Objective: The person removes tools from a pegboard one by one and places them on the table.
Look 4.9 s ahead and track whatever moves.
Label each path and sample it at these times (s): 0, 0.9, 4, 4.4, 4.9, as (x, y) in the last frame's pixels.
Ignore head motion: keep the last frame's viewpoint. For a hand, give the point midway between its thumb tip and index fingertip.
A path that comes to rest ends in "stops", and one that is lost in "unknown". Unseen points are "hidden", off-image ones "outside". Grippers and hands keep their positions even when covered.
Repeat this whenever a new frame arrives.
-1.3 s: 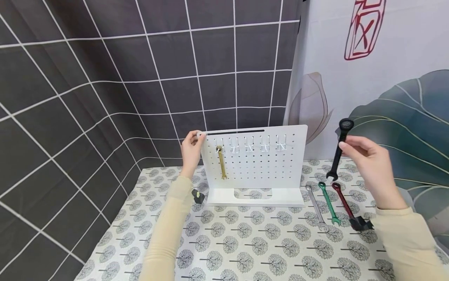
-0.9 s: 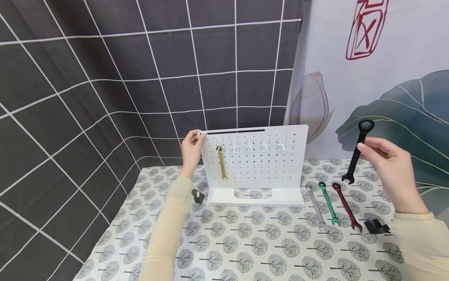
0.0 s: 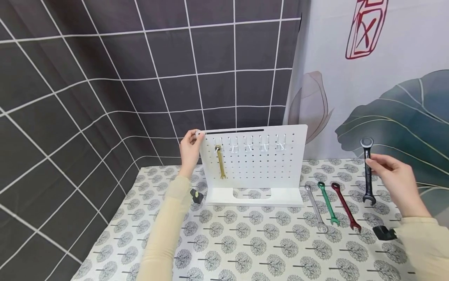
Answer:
black wrench: (368, 173) (366, 187) hidden (362, 199) (362, 200)
right hand: (371, 159) (371, 173) unknown

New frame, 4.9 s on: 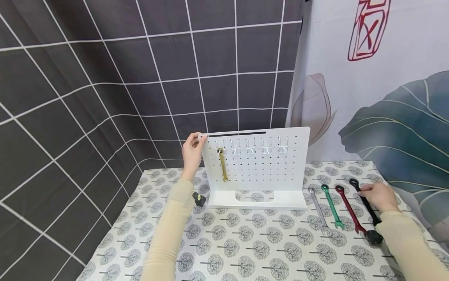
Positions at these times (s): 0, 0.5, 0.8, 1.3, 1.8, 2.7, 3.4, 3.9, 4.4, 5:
right hand: (368, 192) (367, 189) (353, 184) (329, 176) (301, 172) (255, 171) (236, 168) (227, 165) (222, 165) (219, 167)

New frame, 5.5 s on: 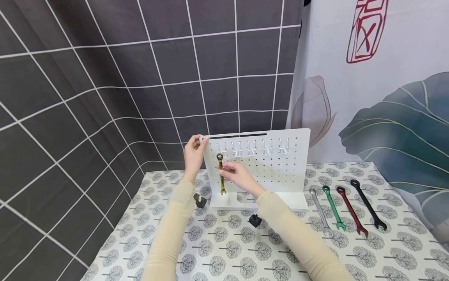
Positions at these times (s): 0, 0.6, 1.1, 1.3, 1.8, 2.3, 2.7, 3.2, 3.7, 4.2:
gold wrench: (222, 173) (220, 175) (230, 172) (238, 171) (263, 167) (296, 160) (323, 158) (359, 158) (388, 160) (397, 166)
right hand: (220, 171) (220, 172) (230, 169) (238, 168) (264, 163) (297, 157) (325, 155) (361, 154) (390, 155) (402, 157)

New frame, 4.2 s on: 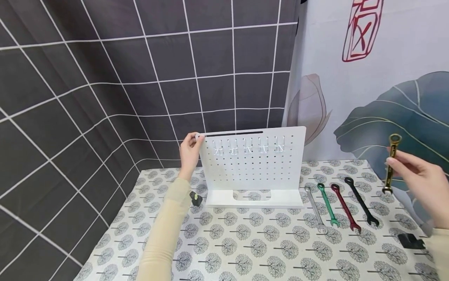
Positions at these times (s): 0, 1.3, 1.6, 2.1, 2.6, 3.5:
gold wrench: (391, 164) (388, 187) (387, 191) (385, 196) (384, 200) (382, 204)
right hand: (396, 155) (392, 177) (391, 181) (389, 186) (386, 190) (383, 196)

